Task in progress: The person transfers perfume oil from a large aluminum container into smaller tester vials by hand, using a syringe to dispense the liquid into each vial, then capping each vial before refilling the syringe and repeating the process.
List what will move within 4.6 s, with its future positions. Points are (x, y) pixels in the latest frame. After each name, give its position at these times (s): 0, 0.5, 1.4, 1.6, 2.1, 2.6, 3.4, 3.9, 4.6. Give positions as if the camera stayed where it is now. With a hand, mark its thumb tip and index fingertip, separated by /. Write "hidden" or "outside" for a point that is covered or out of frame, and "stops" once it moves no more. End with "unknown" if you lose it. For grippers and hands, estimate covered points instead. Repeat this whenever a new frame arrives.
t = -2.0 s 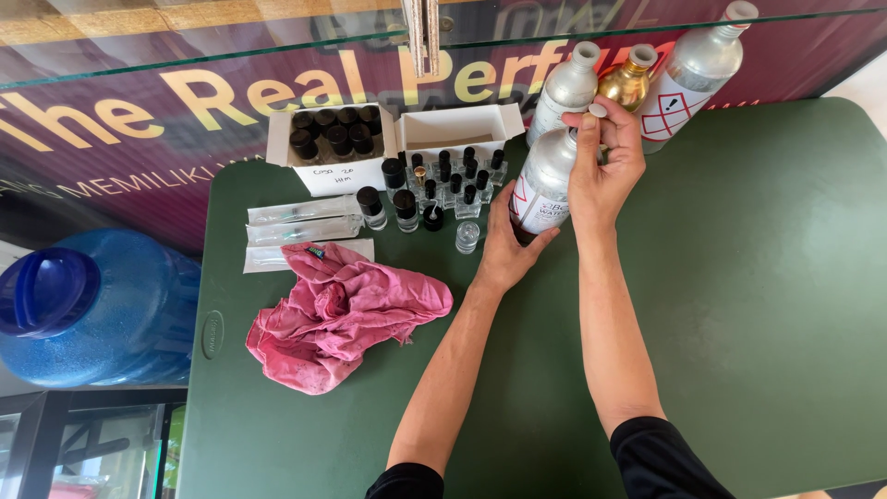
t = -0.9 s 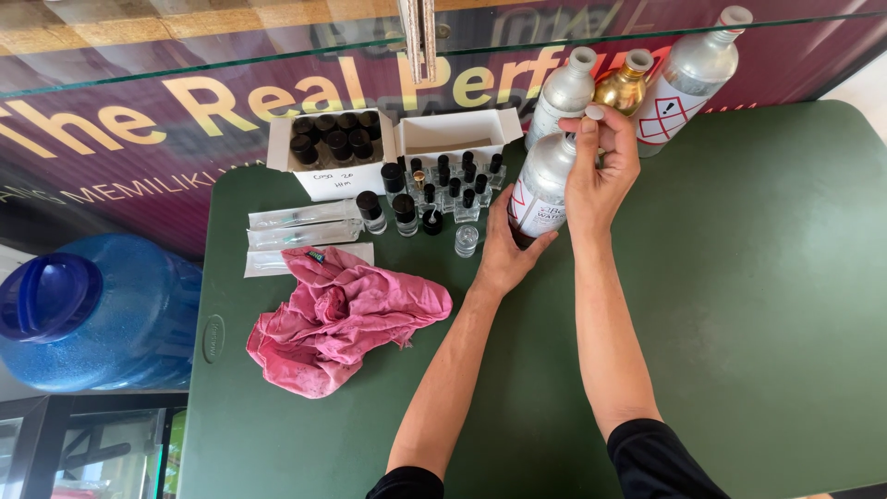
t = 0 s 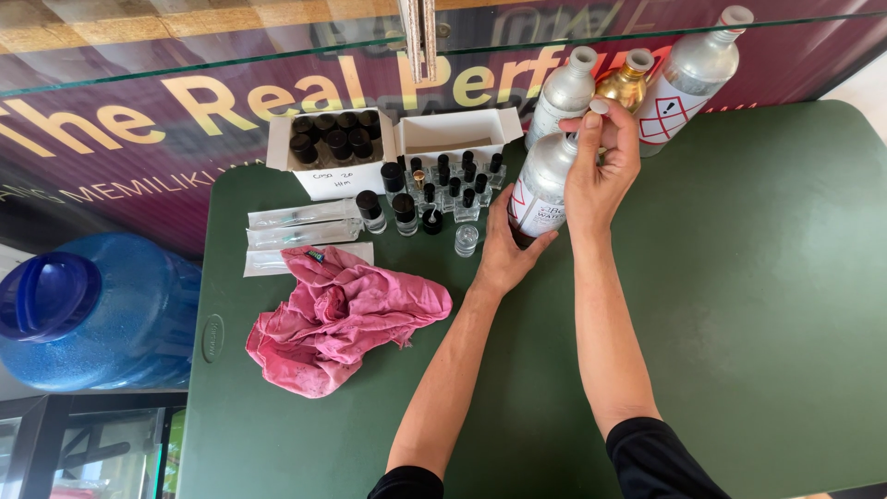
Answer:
plastic syringe: (585, 122) (608, 119) (583, 129) (583, 131) (583, 127) stops
right hand: (593, 116)/(596, 102) (653, 90)/(660, 70) (591, 118)/(587, 109) (592, 120)/(590, 112) (589, 119)/(589, 117) (599, 119)/(599, 112) (591, 118)/(591, 122) (590, 113)/(589, 118) (592, 110)/(589, 115)

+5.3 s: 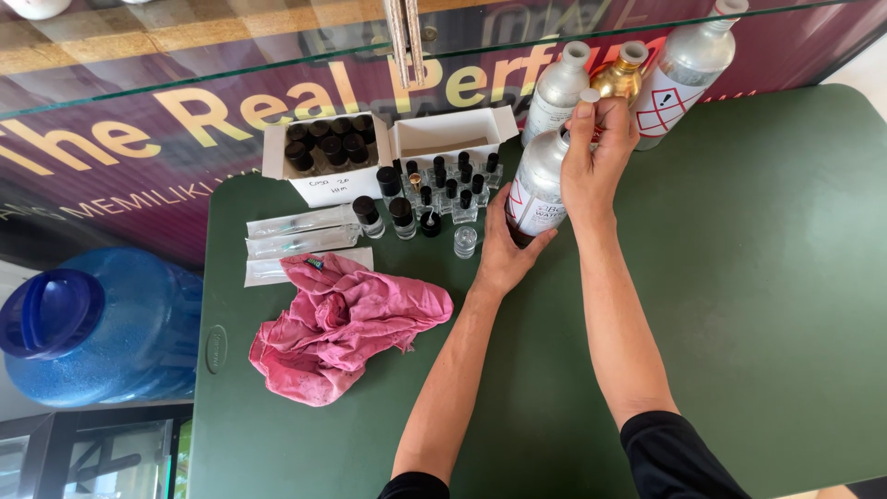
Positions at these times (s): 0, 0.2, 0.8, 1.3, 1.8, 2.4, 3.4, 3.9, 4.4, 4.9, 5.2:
plastic syringe: (575, 118) (576, 117) (576, 118) (576, 117) (600, 100) (576, 117) (579, 119) (577, 117) (579, 115) stops
right hand: (585, 100)/(584, 121) (588, 102)/(581, 119) (590, 99)/(591, 108) (588, 98)/(585, 113) (628, 66)/(619, 47) (579, 108)/(577, 89) (592, 104)/(579, 107) (593, 100)/(581, 97) (591, 103)/(581, 94) (586, 102)/(577, 98) (611, 80)/(597, 75)

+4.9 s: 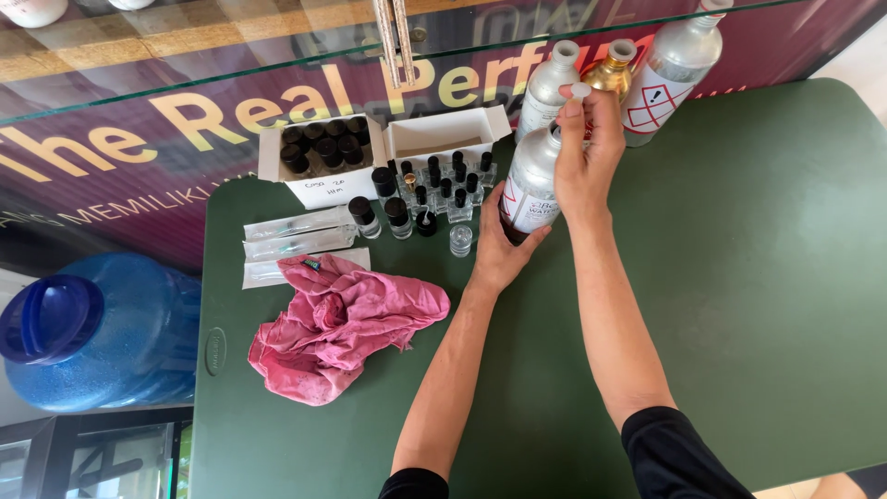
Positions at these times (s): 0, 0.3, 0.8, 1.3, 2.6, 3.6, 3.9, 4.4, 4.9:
right hand: (574, 99)/(566, 95) (597, 77)/(585, 73) (582, 93)/(558, 102) (585, 96)/(566, 99) (580, 92)/(562, 91) (582, 92)/(566, 84) stops

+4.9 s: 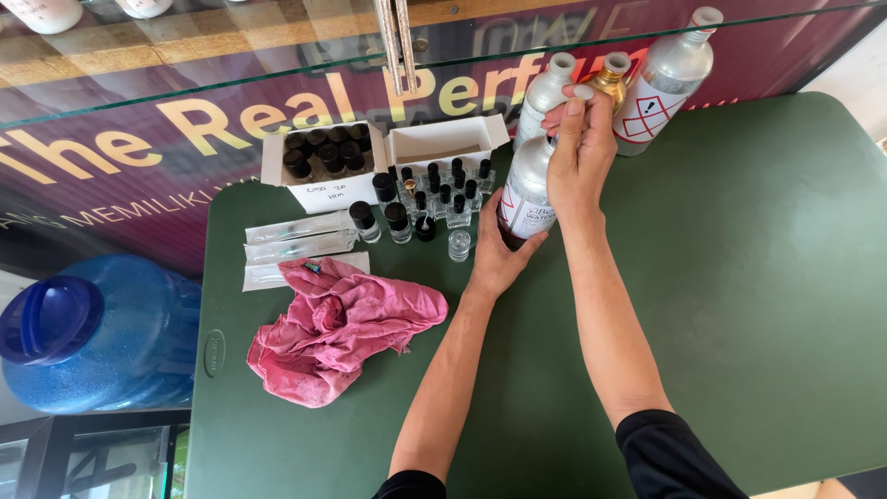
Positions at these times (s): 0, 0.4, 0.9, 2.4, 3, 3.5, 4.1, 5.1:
right hand: (574, 101)/(566, 93) (577, 102)/(566, 94) (577, 101)/(567, 90) (578, 97)/(566, 87) (578, 90)/(562, 81) (592, 59)/(594, 60) (572, 96)/(566, 88) (578, 88)/(560, 81)

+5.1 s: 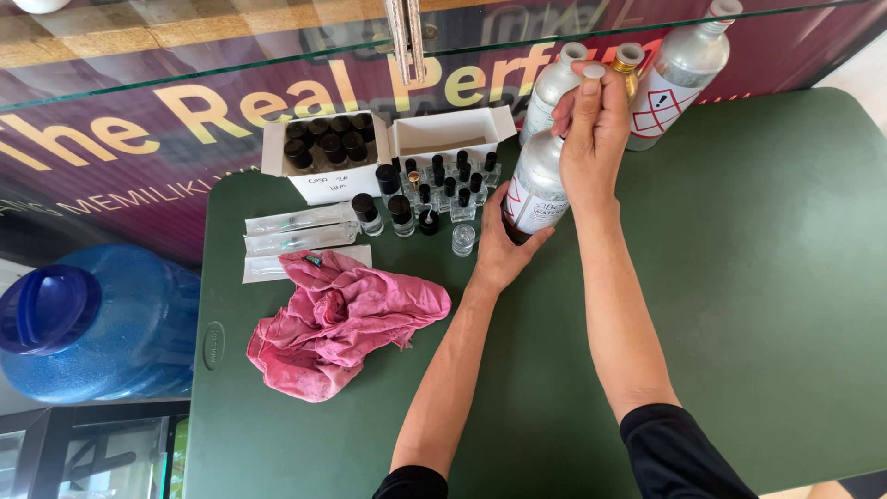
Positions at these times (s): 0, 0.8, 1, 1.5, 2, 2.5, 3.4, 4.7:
right hand: (589, 80)/(571, 73) (591, 79)/(571, 71) (592, 78)/(573, 69) (591, 77)/(571, 70) (594, 74)/(571, 67) (592, 72)/(571, 64) (607, 75)/(568, 68) (590, 74)/(571, 73)

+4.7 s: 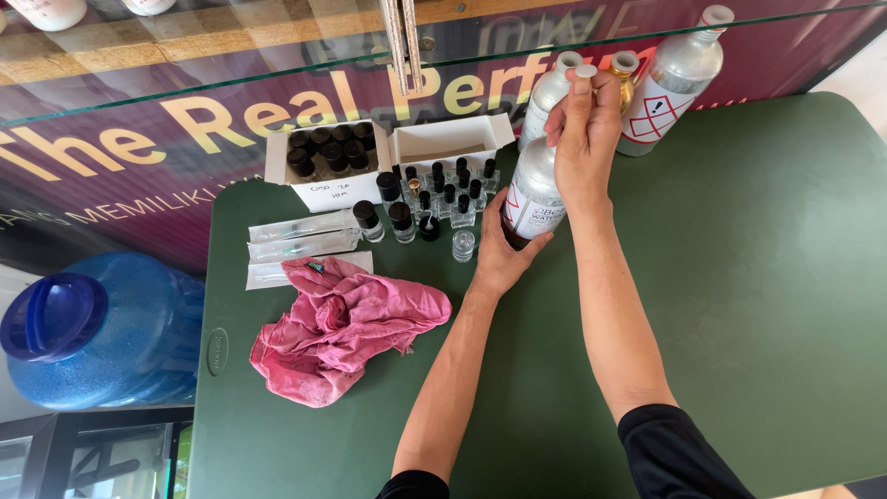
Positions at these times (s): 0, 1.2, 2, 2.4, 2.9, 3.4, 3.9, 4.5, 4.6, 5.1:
plastic syringe: (571, 108) (573, 108) (573, 107) (574, 107) (579, 109) (586, 103) (583, 108) (577, 115) (563, 123) (522, 145)
left hand: (549, 239)/(503, 189) (549, 238)/(503, 188) (549, 238)/(503, 189) (549, 237)/(505, 189) (547, 238)/(503, 190) (545, 238)/(496, 192) (483, 254)/(435, 222) (479, 250)/(460, 227) stops
right hand: (585, 81)/(567, 81) (586, 82)/(573, 91) (586, 78)/(571, 81) (591, 76)/(573, 74) (601, 73)/(579, 71) (611, 58)/(607, 50) unknown

